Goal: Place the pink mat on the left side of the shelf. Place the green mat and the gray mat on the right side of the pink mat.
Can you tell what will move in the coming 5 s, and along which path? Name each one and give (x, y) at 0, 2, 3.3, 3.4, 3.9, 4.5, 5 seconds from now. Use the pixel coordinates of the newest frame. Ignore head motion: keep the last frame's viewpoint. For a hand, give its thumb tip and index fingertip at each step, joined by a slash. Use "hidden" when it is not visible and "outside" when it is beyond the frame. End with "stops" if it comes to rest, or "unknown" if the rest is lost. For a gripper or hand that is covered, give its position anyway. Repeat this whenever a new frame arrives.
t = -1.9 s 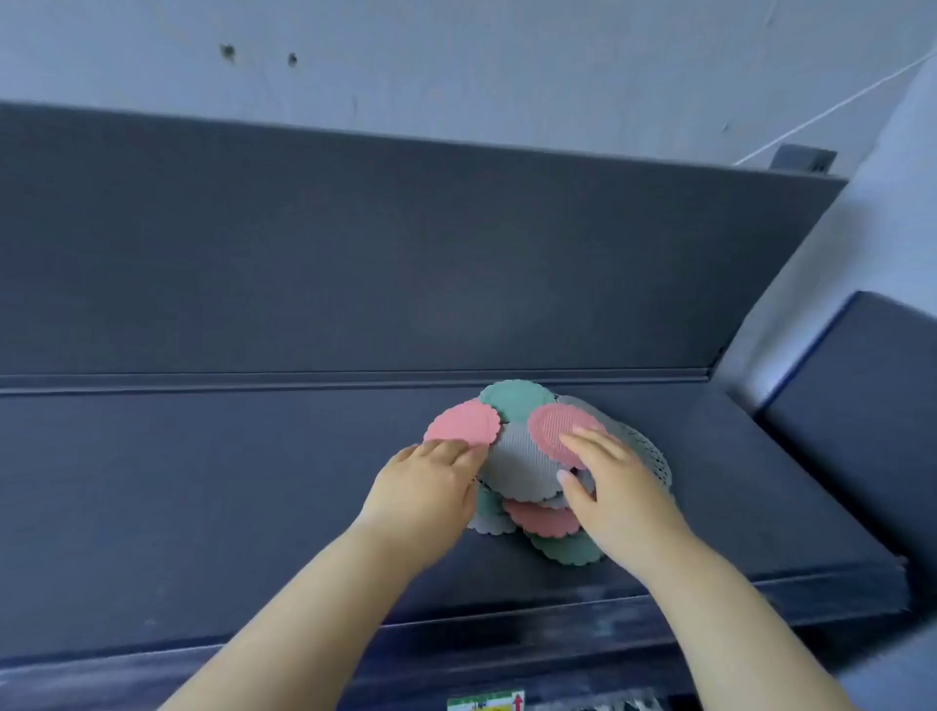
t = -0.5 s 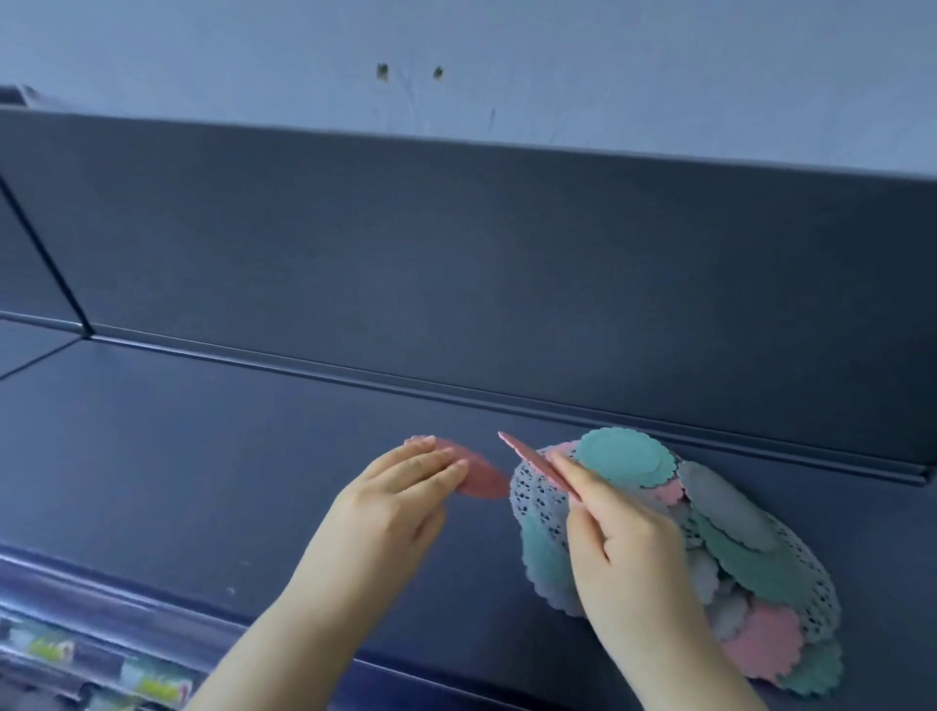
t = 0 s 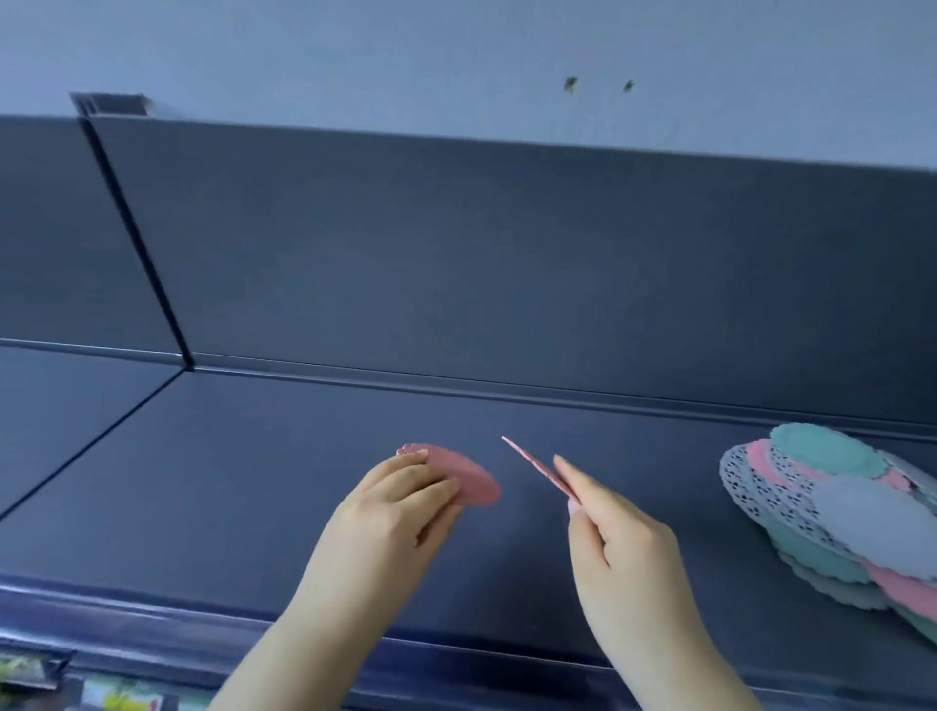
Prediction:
small pink scalloped mat: (451, 474) (183, 403) hidden hidden hidden hidden hidden
small pink scalloped mat: (540, 469) (210, 400) (207, 404) (197, 404) stops
left hand: (456, 494)/(470, 488) (158, 418)/(197, 406) (95, 433)/(112, 425) (102, 446)/(112, 424) (221, 468)/(240, 441) (590, 546)/(594, 525) (683, 524)/(679, 506)
right hand: (574, 509)/(550, 459) (188, 399)/(186, 369) (153, 411)/(176, 398) (156, 408)/(178, 389) (264, 437)/(282, 409) (650, 530)/(640, 483) (815, 520)/(812, 482)

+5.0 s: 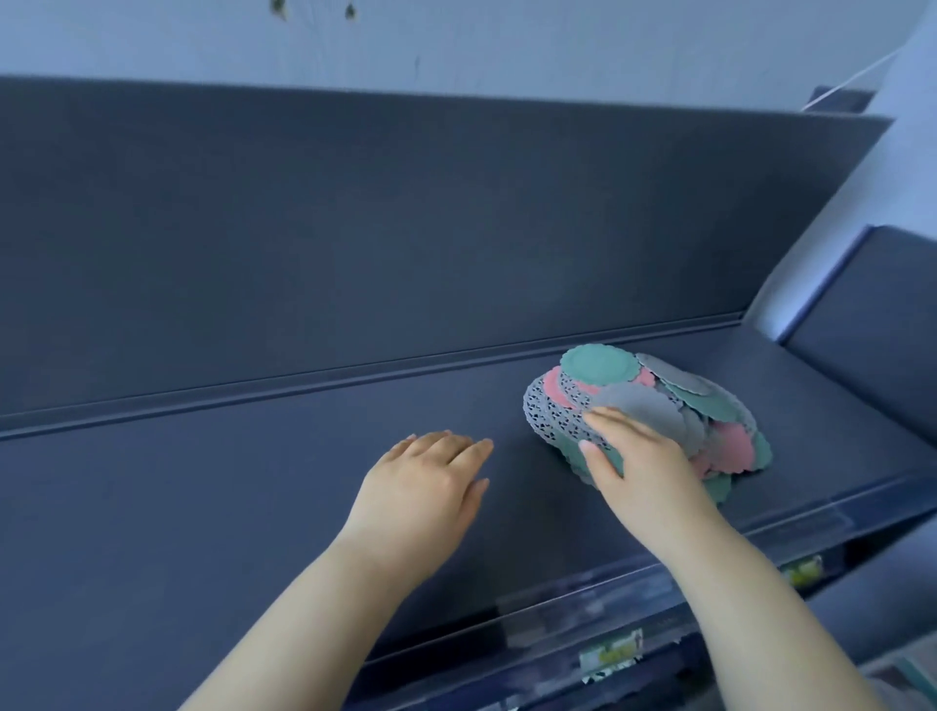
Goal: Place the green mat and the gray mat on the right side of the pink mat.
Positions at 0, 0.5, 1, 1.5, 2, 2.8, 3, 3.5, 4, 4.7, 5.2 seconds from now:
small gray scalloped mat: (641, 412) (651, 409) (733, 350) (703, 362) (691, 357) (288, 463) (251, 466) (154, 474) (136, 444) (172, 473) (180, 474)
small green scalloped mat: (599, 364) (599, 364) (605, 362) (602, 355) (617, 369) (221, 488) (169, 512) (31, 494) (87, 477) (50, 480) (44, 485)
left hand: (477, 479)/(480, 459) (610, 437)/(595, 432) (611, 383)/(611, 379) (598, 379)/(599, 369) (603, 398)/(629, 382) (185, 537)/(168, 537) (126, 570)/(105, 572) outside (31, 504)/(45, 498) (13, 504)/(15, 498) (185, 512)/(181, 502)
right hand: (582, 438)/(580, 403) (642, 429)/(625, 385) (767, 328)/(748, 353) (725, 365)/(713, 378) (718, 381)/(698, 352) (338, 491)/(287, 457) (301, 491)/(249, 460) (200, 488)/(148, 463) (156, 459)/(126, 420) (133, 498)/(145, 486) (218, 510)/(221, 463)

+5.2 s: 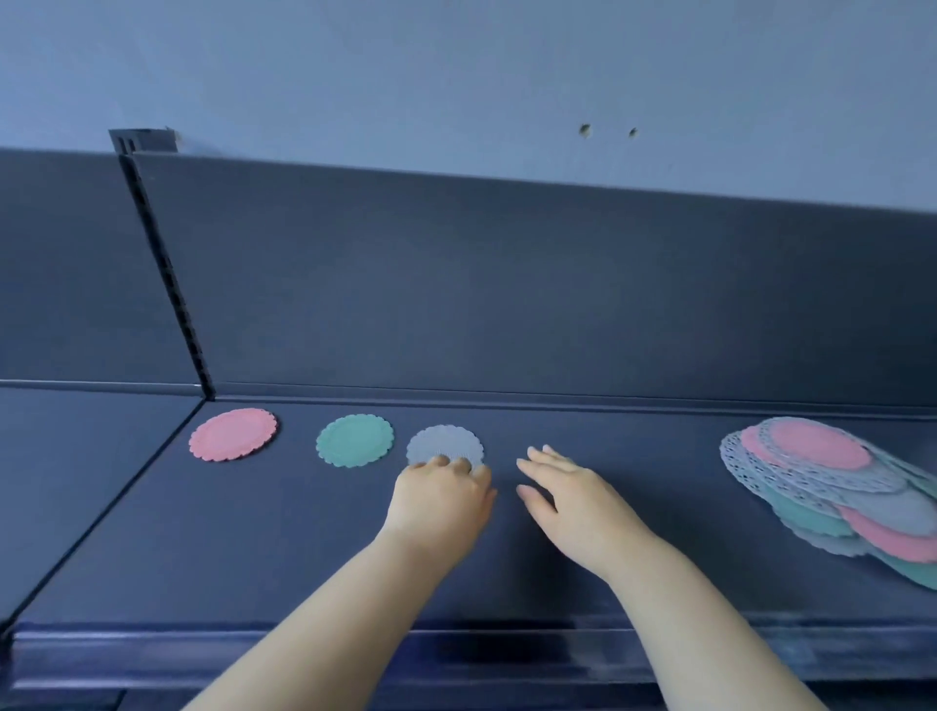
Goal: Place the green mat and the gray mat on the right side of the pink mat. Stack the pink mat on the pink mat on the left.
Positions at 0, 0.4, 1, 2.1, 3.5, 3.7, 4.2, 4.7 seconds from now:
small pink scalloped mat: (818, 443) (818, 443) (818, 443) (812, 444) (610, 491) (515, 505) (445, 474) (375, 450)
small gray scalloped mat: (896, 463) (896, 463) (896, 463) (889, 447) (648, 473) (576, 487) (511, 442) (450, 449)
left hand: (495, 474)/(478, 468) (667, 562)/(642, 569) (693, 538)/(673, 518) (870, 451)/(830, 431) (633, 502)/(646, 482) (533, 521)/(533, 507) (455, 485)/(447, 483) (381, 454)/(376, 456)
right hand: (522, 477)/(512, 444) (707, 561)/(681, 519) (789, 526)/(770, 478) (910, 456)/(889, 451) (698, 484)/(665, 458) (621, 505)/(589, 478) (550, 449)/(521, 427) (458, 463)/(447, 454)

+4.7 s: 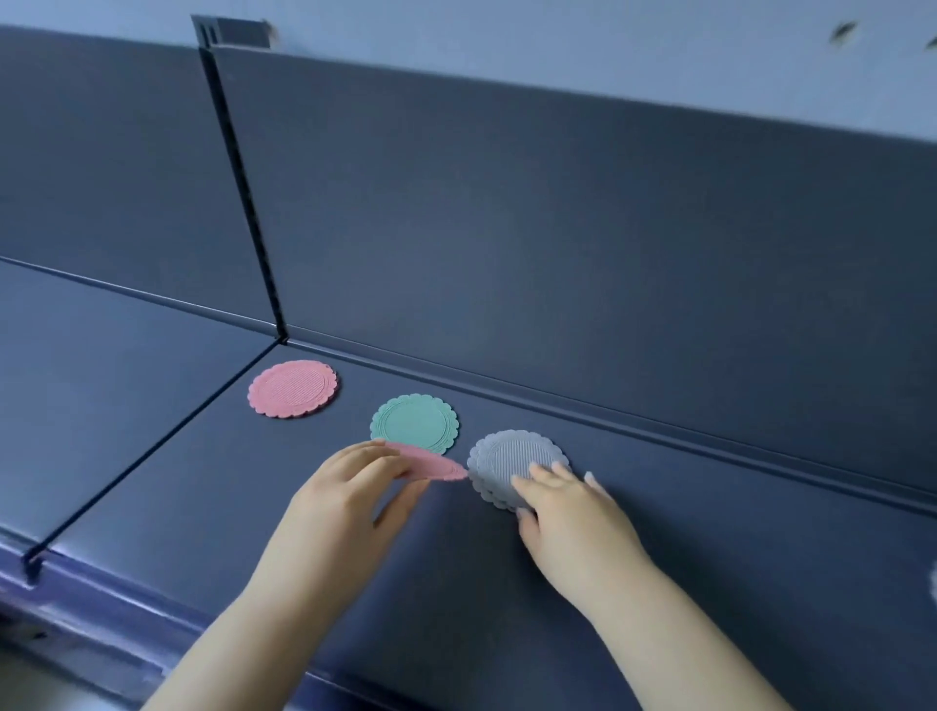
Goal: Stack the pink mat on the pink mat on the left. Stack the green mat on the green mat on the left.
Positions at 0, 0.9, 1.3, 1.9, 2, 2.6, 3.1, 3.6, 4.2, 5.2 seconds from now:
small pink scalloped mat: (420, 462) (281, 377) stops
left hand: (422, 476)/(421, 469) (277, 398)/(302, 393) (278, 399)/(296, 394) (287, 427)/(296, 412) (304, 481)/(304, 462) outside outside/(829, 695) outside outside outside
right hand: (524, 495)/(514, 475) (285, 449)/(305, 421) (291, 439)/(310, 413) (341, 464)/(355, 445) (374, 485)/(385, 450) outside outside outside outside outside

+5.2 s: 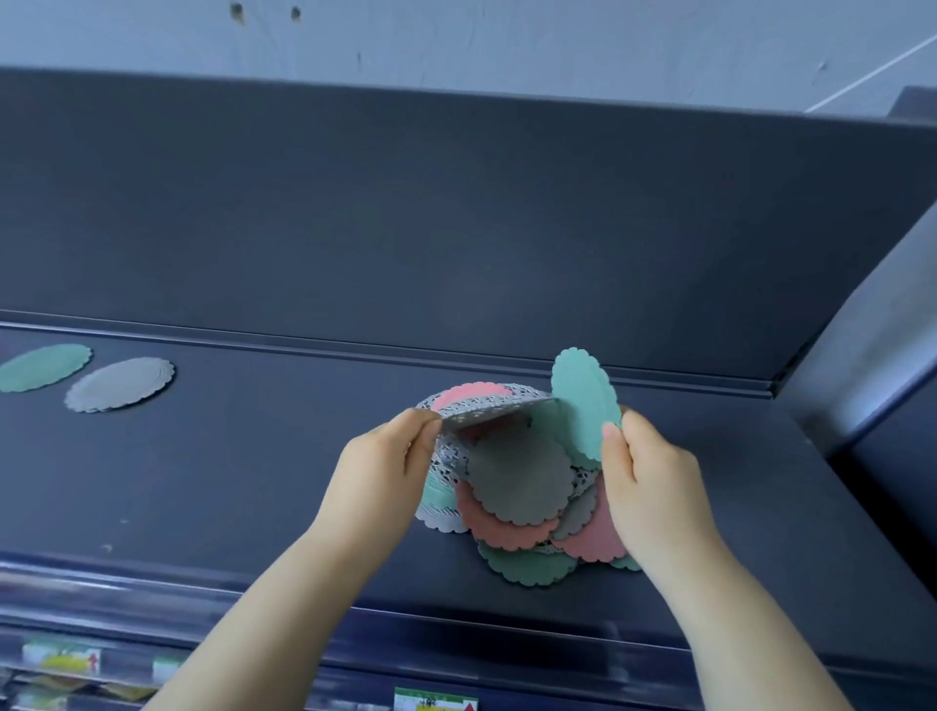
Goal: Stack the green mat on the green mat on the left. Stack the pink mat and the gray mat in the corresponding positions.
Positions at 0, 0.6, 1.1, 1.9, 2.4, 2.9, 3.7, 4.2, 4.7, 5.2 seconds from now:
large gray lace mat: (488, 413) (180, 380) (88, 482) (61, 480) (74, 478) stops
small green scalloped mat: (586, 405) (273, 379) (120, 416) (86, 417) (62, 399) (39, 364) stops
left hand: (431, 418)/(435, 427) (104, 395)/(140, 397) outside/(25, 502) outside outside outside outside (7, 502)/(62, 490) (119, 530)/(165, 509) (240, 484)/(266, 468)
right hand: (610, 425)/(600, 456) (280, 395)/(264, 387) (111, 430)/(110, 419) (72, 429)/(79, 433) (44, 403)/(40, 392) (4, 373)/(21, 365) outside (15, 487)/(82, 416) (163, 530)/(216, 466) (275, 495)/(306, 468)

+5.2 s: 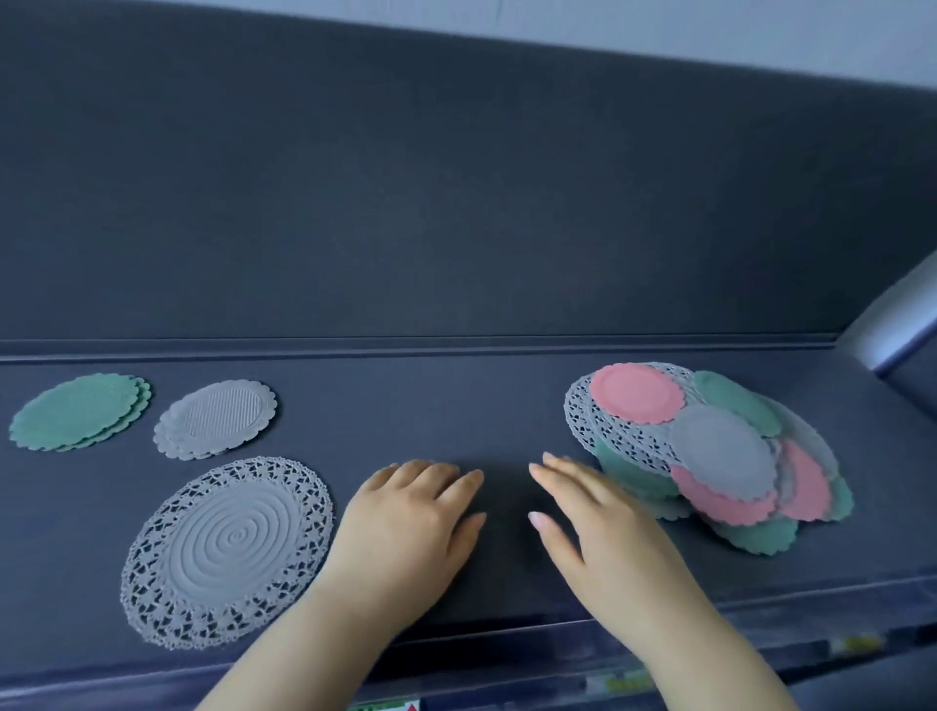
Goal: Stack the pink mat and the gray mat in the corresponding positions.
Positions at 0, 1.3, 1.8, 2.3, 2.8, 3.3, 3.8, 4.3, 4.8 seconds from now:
small pink scalloped mat: (637, 393) (605, 395) (596, 389) (622, 408) (657, 419) (601, 445) (348, 529) (155, 579) (93, 492)
small gray scalloped mat: (722, 452) (792, 470) (773, 453) (774, 457) (852, 419) (775, 429) (508, 526) (277, 582) (232, 406)
left hand: (476, 513)/(469, 489) (685, 417)/(642, 401) (634, 439)/(626, 415) (652, 457)/(669, 426) (695, 463)/(716, 420) (693, 477)/(669, 461) (349, 616)/(346, 577) (77, 682)/(114, 628) (49, 522)/(64, 507)
right hand: (533, 518)/(528, 482) (772, 497)/(752, 411) (792, 459)/(748, 422) (793, 472)/(751, 416) (869, 430)/(846, 434) (804, 427)/(788, 398) (533, 521)/(508, 516) (302, 582)/(264, 555) (260, 404)/(213, 378)

